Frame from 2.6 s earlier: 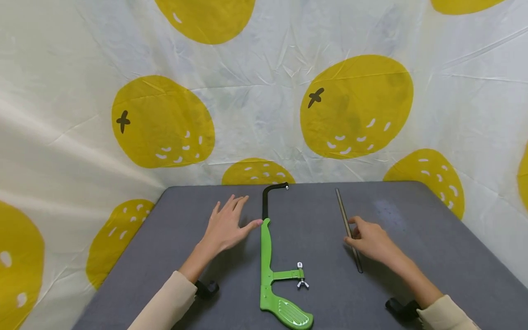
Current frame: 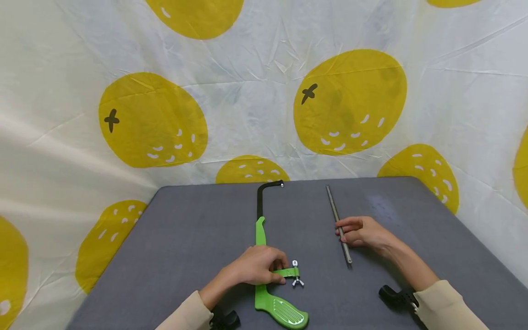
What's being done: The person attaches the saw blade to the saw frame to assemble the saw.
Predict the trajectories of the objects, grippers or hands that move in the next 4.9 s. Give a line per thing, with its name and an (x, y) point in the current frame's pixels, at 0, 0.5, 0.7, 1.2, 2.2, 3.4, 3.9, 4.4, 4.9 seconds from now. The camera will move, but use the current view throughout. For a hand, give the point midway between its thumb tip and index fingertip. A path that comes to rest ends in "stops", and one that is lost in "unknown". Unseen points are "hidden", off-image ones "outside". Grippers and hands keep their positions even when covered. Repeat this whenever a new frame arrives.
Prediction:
metal saw blade: (338, 224) (335, 223) (333, 222) (321, 215) (300, 217) (294, 221) stops
right hand: (344, 233) (341, 230) (338, 230) (328, 225) (307, 226) (300, 228) stops

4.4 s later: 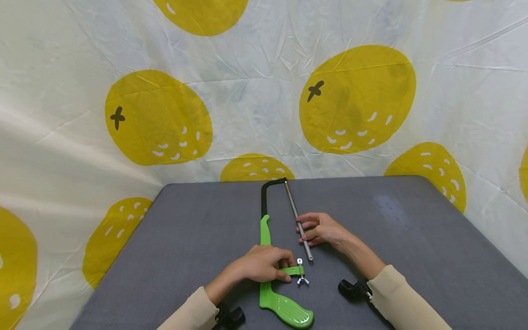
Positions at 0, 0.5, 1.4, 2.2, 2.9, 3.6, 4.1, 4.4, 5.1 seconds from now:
right hand: (305, 229) (304, 229) (302, 230) (300, 233) (300, 235) (307, 237) (315, 249) (315, 263) (318, 288)

